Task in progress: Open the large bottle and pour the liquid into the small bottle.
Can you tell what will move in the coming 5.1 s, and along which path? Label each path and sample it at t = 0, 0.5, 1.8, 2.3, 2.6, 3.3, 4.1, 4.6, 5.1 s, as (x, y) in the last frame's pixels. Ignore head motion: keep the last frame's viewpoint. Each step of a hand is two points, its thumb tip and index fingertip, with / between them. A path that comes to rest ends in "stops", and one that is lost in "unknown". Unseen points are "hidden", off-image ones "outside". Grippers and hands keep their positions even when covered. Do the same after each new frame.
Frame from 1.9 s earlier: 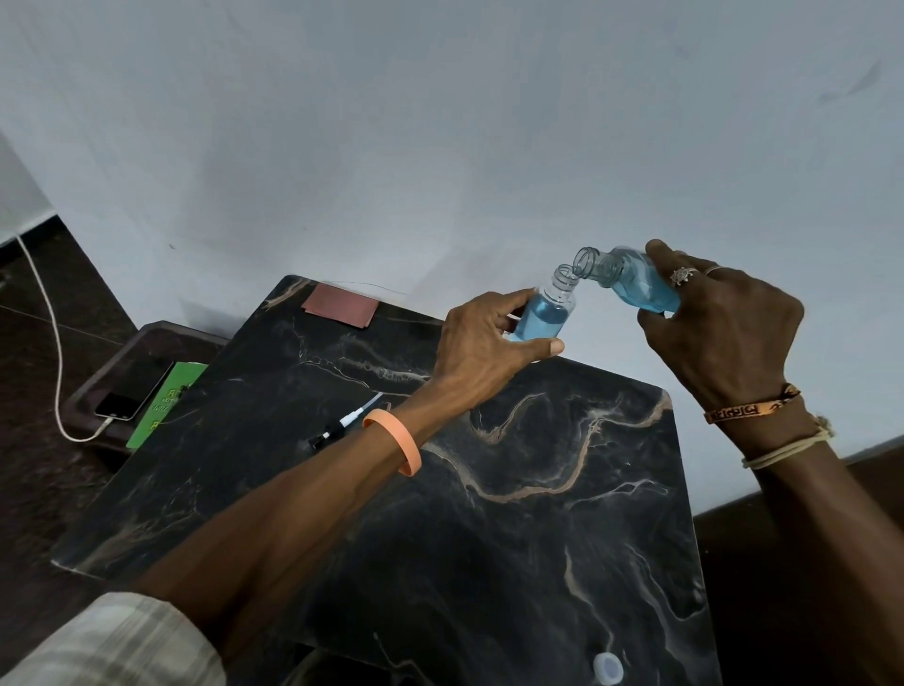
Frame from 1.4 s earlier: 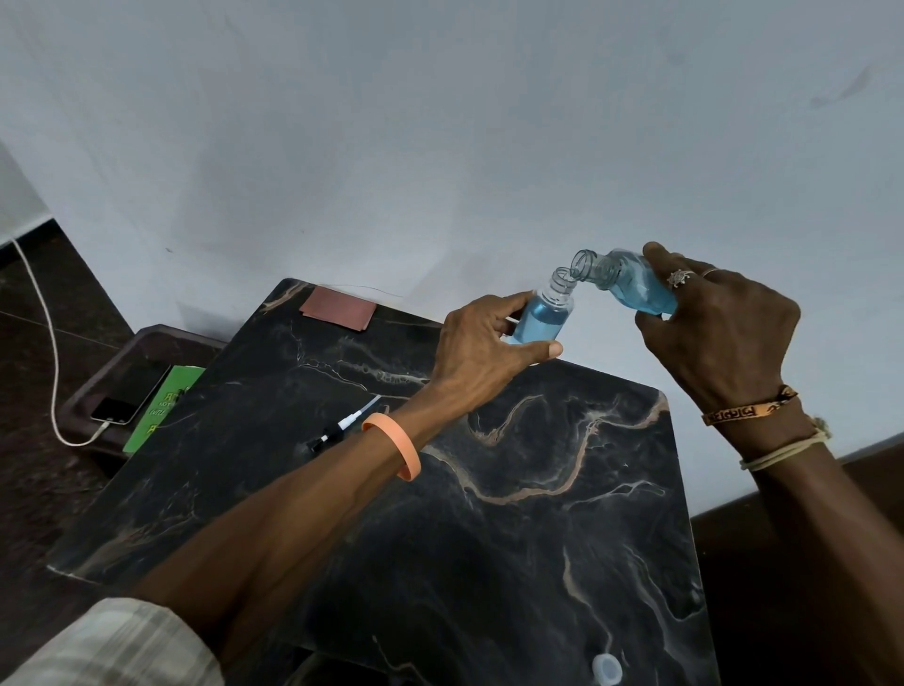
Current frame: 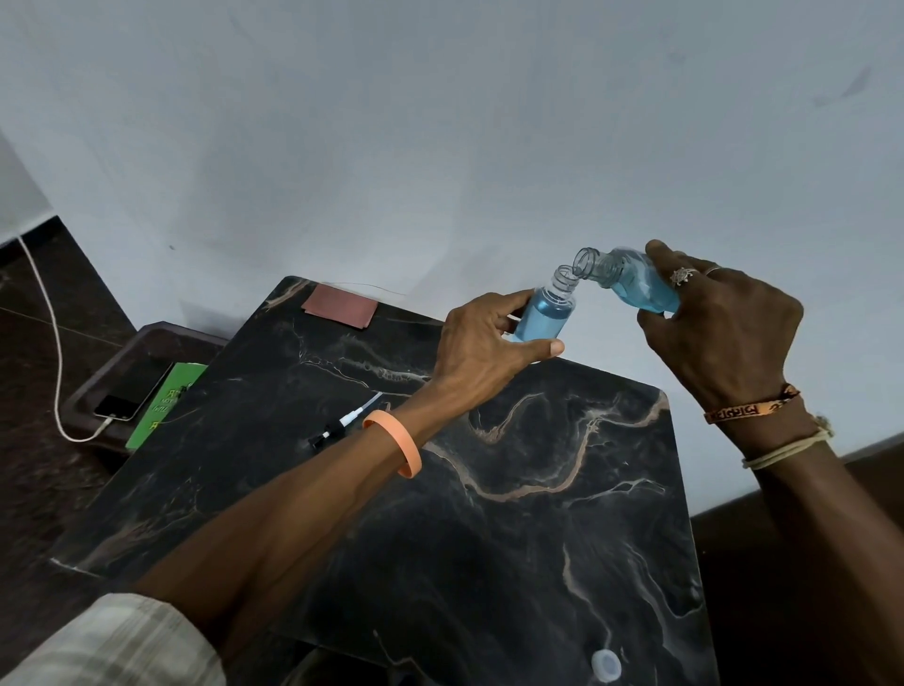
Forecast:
right hand: (658, 297)/(662, 242) (655, 298)/(660, 244) (656, 298)/(658, 243) (655, 298)/(659, 245) (654, 300)/(658, 244) (657, 300)/(660, 245) (655, 300)/(658, 245) (652, 305)/(656, 247) (641, 317)/(649, 262)

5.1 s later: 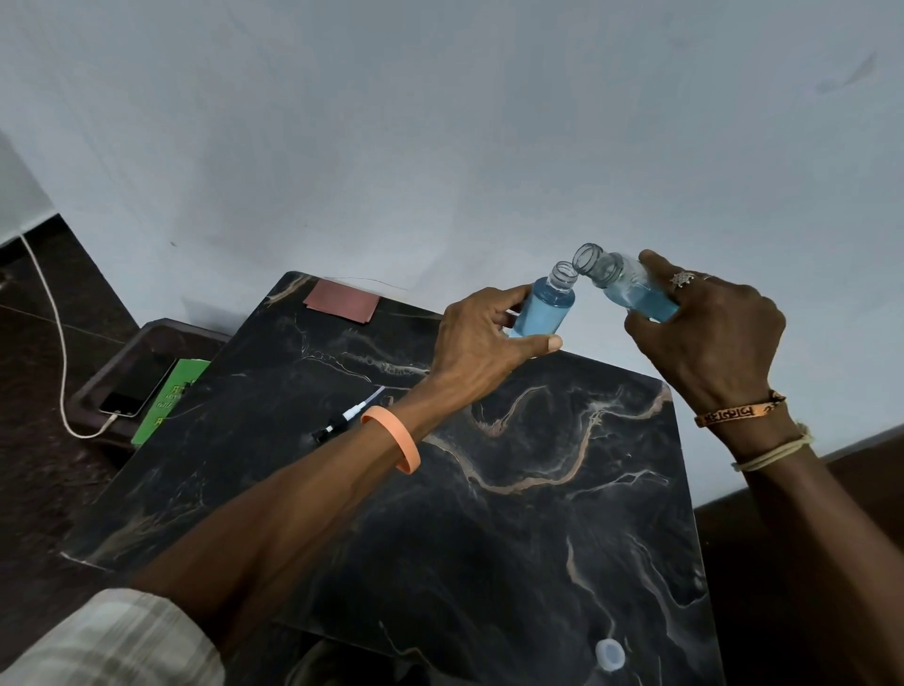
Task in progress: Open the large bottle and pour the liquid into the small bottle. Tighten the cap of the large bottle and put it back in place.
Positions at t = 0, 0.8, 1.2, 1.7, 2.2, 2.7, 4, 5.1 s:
large clear bottle of blue liquid: (636, 287) (538, 380) (482, 407) (461, 425) (459, 424) (482, 426) (658, 525) (658, 532)
small clear bottle: (547, 303) (488, 365) (443, 404) (428, 426) stops
left hand: (558, 335)/(535, 285) (500, 396)/(484, 355) (454, 429)/(447, 396) (436, 452)/(433, 425) (433, 453)/(435, 422) (430, 437)/(421, 386) (621, 528)/(655, 491) (624, 572)/(637, 508)
right hand: (644, 307)/(651, 252) (520, 384)/(537, 355) (467, 414)/(477, 393) (446, 437)/(460, 414) (446, 436)/(460, 413) (468, 436)/(479, 418) (641, 523)/(657, 523) (609, 657)/(605, 648)

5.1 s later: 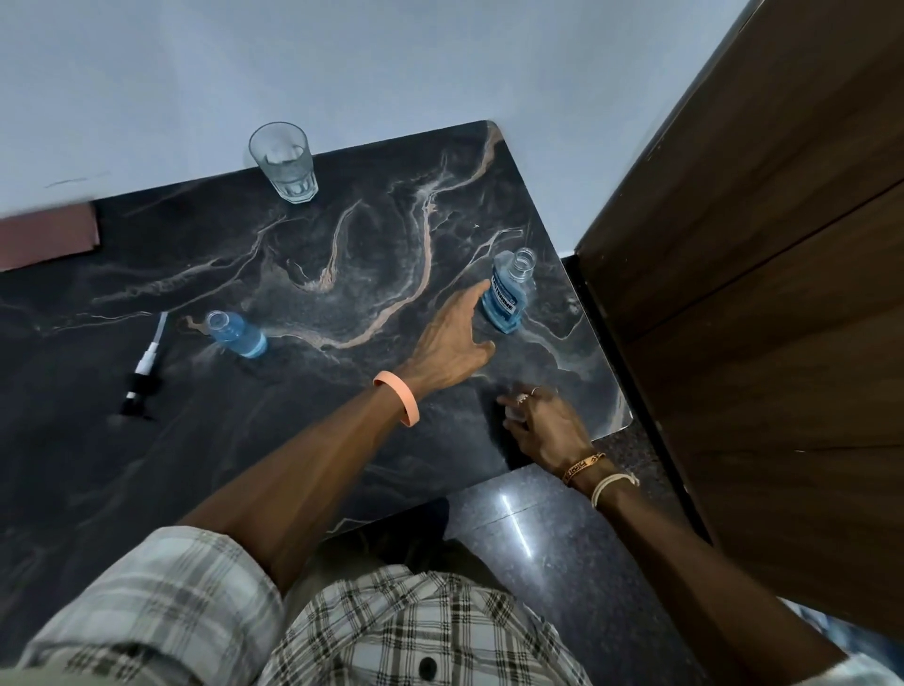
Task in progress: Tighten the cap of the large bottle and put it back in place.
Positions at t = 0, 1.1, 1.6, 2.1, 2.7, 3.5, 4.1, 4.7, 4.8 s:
left hand: (492, 349)/(483, 282) (535, 293)/(519, 257) (531, 290)/(522, 254) (519, 295)/(519, 254) (531, 289)/(519, 251) stops
right hand: (511, 420)/(507, 414) (514, 252)/(518, 224) (519, 269)/(513, 236) (508, 269)/(520, 234) (521, 261)/(511, 240) (514, 263)/(516, 234) (528, 262)/(517, 251) (525, 270)/(504, 258) (523, 262)/(503, 245)

